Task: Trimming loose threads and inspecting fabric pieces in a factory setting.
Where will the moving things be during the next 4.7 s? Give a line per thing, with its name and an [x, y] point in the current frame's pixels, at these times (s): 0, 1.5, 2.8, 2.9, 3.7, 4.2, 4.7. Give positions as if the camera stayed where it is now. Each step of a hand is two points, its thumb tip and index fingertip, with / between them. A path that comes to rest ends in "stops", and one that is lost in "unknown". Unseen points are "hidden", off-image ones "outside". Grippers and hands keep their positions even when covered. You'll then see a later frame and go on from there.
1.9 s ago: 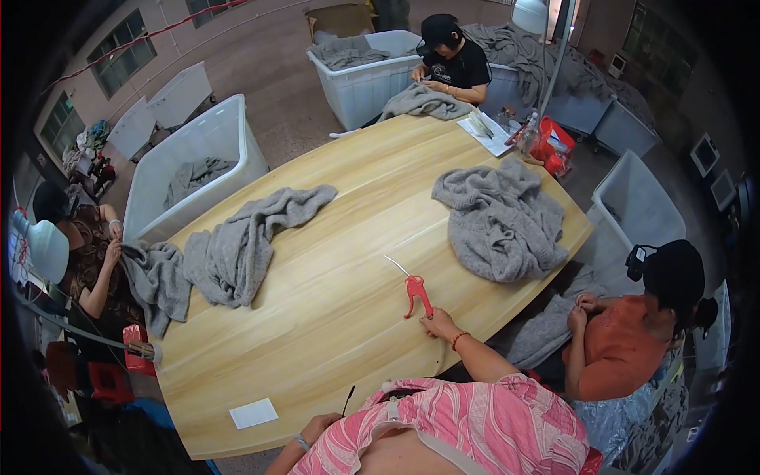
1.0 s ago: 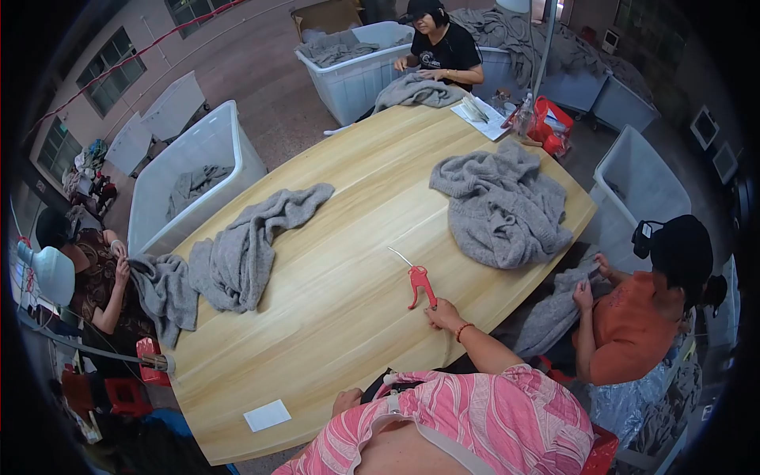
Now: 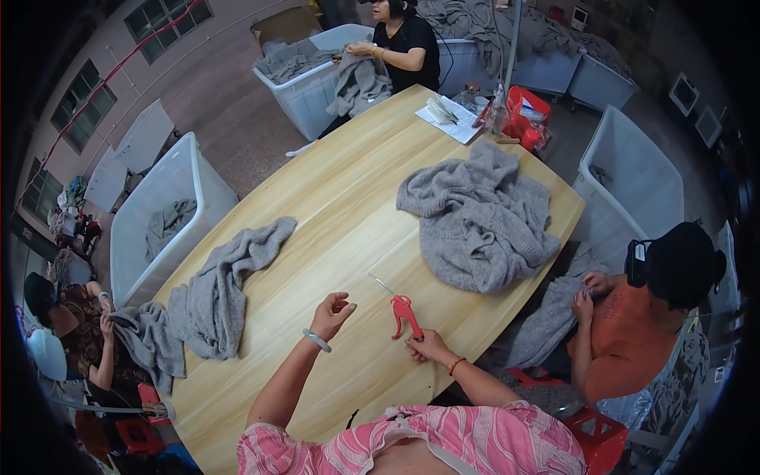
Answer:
red air blow gun: [404, 311] [476, 302] [425, 315] [424, 317] [432, 347] [430, 356] [422, 342]
left hand: [353, 305]/[346, 296] [310, 335]/[288, 313] [373, 346]/[362, 324] [377, 338]/[367, 316] [380, 362]/[370, 334] [379, 354]/[373, 332] [374, 317]/[365, 300]
right hand: [408, 341]/[411, 342] [464, 334]/[465, 331] [423, 324]/[426, 313] [422, 325]/[424, 314] [439, 355]/[442, 346] [437, 367]/[442, 358] [427, 353]/[433, 345]

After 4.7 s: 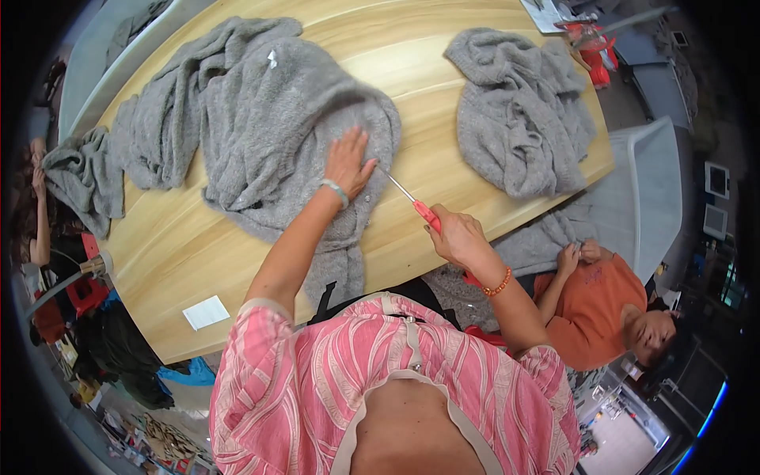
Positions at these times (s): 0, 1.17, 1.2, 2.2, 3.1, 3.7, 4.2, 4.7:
red air blow gun: [426, 214] [443, 237] [444, 236] [379, 217] [357, 204] [386, 212] [432, 231] [374, 171]
left hand: [370, 159]/[367, 135] [368, 207]/[374, 184] [368, 206]/[374, 183] [372, 212]/[380, 187] [339, 208]/[332, 184] [342, 205]/[328, 174] [375, 202]/[369, 164] [325, 278]/[308, 257]
right hand: [429, 230]/[438, 222] [447, 250]/[452, 240] [448, 251]/[453, 240] [392, 228]/[397, 220] [368, 216]/[371, 209] [386, 228]/[389, 217] [430, 242]/[434, 232] [383, 182]/[371, 156]

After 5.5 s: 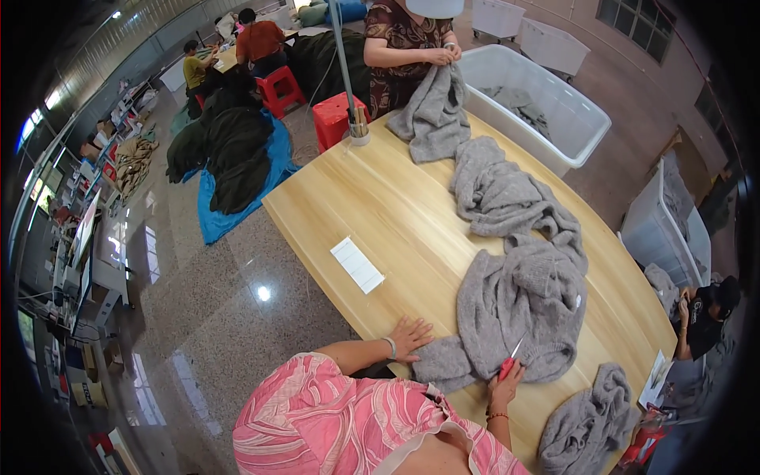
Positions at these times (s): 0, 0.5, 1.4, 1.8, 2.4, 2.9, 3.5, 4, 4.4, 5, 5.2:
red air blow gun: [507, 367] [458, 374] [406, 367] [370, 323] [400, 334] stops
grey knit cardigan: [520, 311] [520, 311] [520, 311] [517, 304] [509, 313] [487, 301] [488, 351] [477, 357] [497, 366] stops
right hand: [498, 378]/[520, 358] [452, 383]/[468, 360] [416, 375]/[420, 355] [438, 324]/[445, 305] [506, 378]/[517, 368] [499, 326]/[512, 312] [482, 394]/[487, 387] [544, 323]/[552, 311] [621, 327]/[624, 322] [540, 376]/[547, 367] [572, 370]/[574, 359]

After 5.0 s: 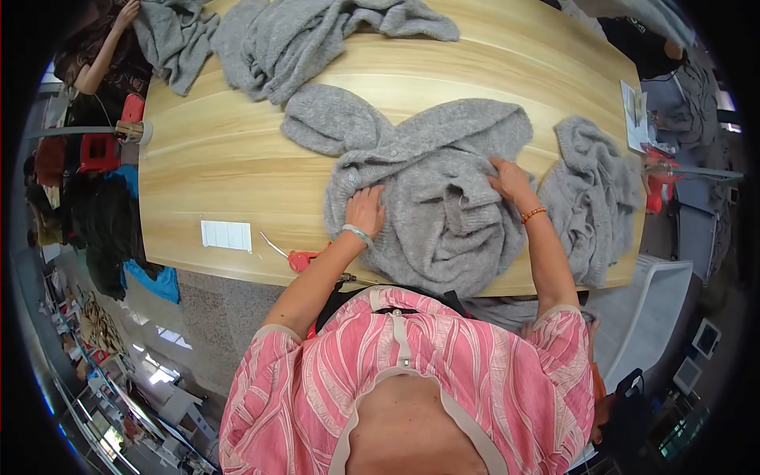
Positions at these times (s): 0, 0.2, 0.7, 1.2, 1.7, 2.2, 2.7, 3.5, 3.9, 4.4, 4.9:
grey knit cardigan: [427, 190] [428, 191] [433, 187] [429, 191] [428, 192] [426, 194] [436, 183] [438, 175] [440, 176] [442, 180] [431, 185]
left hand: [382, 207]/[379, 183] [378, 215]/[373, 194] [369, 205]/[371, 202] [362, 210]/[366, 210] [364, 223]/[361, 217] [379, 242]/[380, 237] [359, 179]/[355, 171] [383, 187]/[385, 191] [383, 196]/[384, 200] [380, 212]/[384, 198] [371, 219]/[372, 210]
right hand: [490, 177]/[491, 161] [521, 157]/[516, 142] [394, 190]/[379, 174] [377, 208]/[372, 206] [380, 219]/[376, 205] [395, 230]/[380, 220] [385, 222]/[380, 212] [390, 202]/[386, 193] [391, 205]/[386, 195] [383, 207]/[381, 194] [379, 220]/[379, 206]

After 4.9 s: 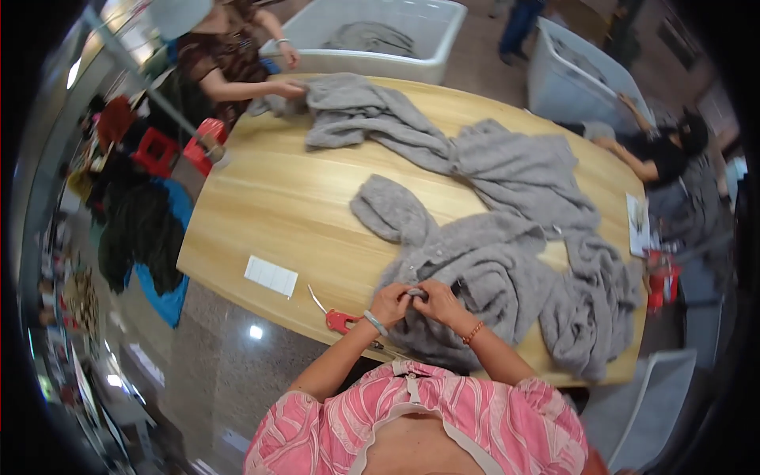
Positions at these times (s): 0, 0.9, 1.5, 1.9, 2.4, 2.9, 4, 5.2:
left hand: [410, 297]/[413, 290] [422, 296]/[423, 292] [412, 292]/[412, 288] [408, 295]/[407, 293] [409, 300]/[409, 296] [401, 295]/[406, 293] [405, 297]/[405, 296] [399, 307]/[396, 304]
right hand: [417, 299]/[418, 288] [427, 300]/[433, 295] [419, 298]/[421, 291] [419, 299]/[419, 293] [424, 303]/[421, 298] [415, 303]/[416, 301] [416, 303]/[415, 305] [406, 304]/[407, 305]

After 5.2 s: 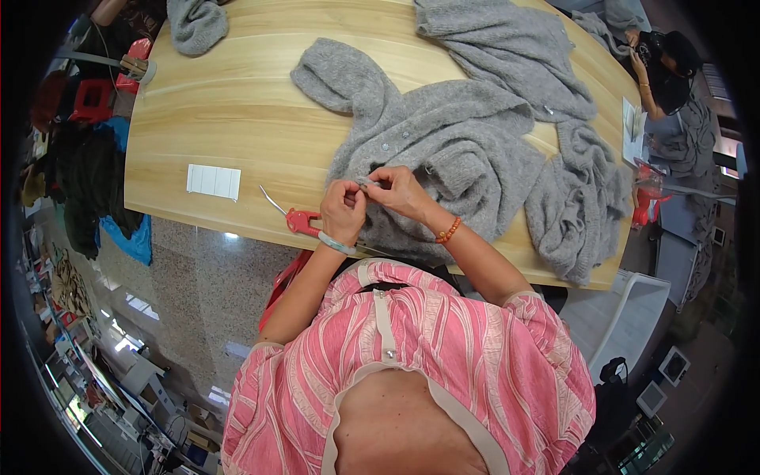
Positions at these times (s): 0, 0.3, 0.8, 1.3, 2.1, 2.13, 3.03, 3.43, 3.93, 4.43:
left hand: [360, 191]/[356, 188] [359, 194]/[355, 191] [356, 199]/[353, 194] [356, 203]/[355, 199] [347, 186]/[339, 174] [356, 185]/[346, 168] [370, 190]/[369, 186] [373, 201]/[371, 191] [365, 177]/[366, 174] [365, 192]/[367, 187]
right hand: [368, 187]/[369, 189] [368, 191]/[372, 187] [369, 195]/[368, 187] [370, 196]/[369, 195] [389, 175]/[390, 169] [388, 175]/[388, 171] [378, 183]/[379, 177] [384, 196]/[383, 190] [383, 194]/[384, 188] [378, 196]/[377, 189]

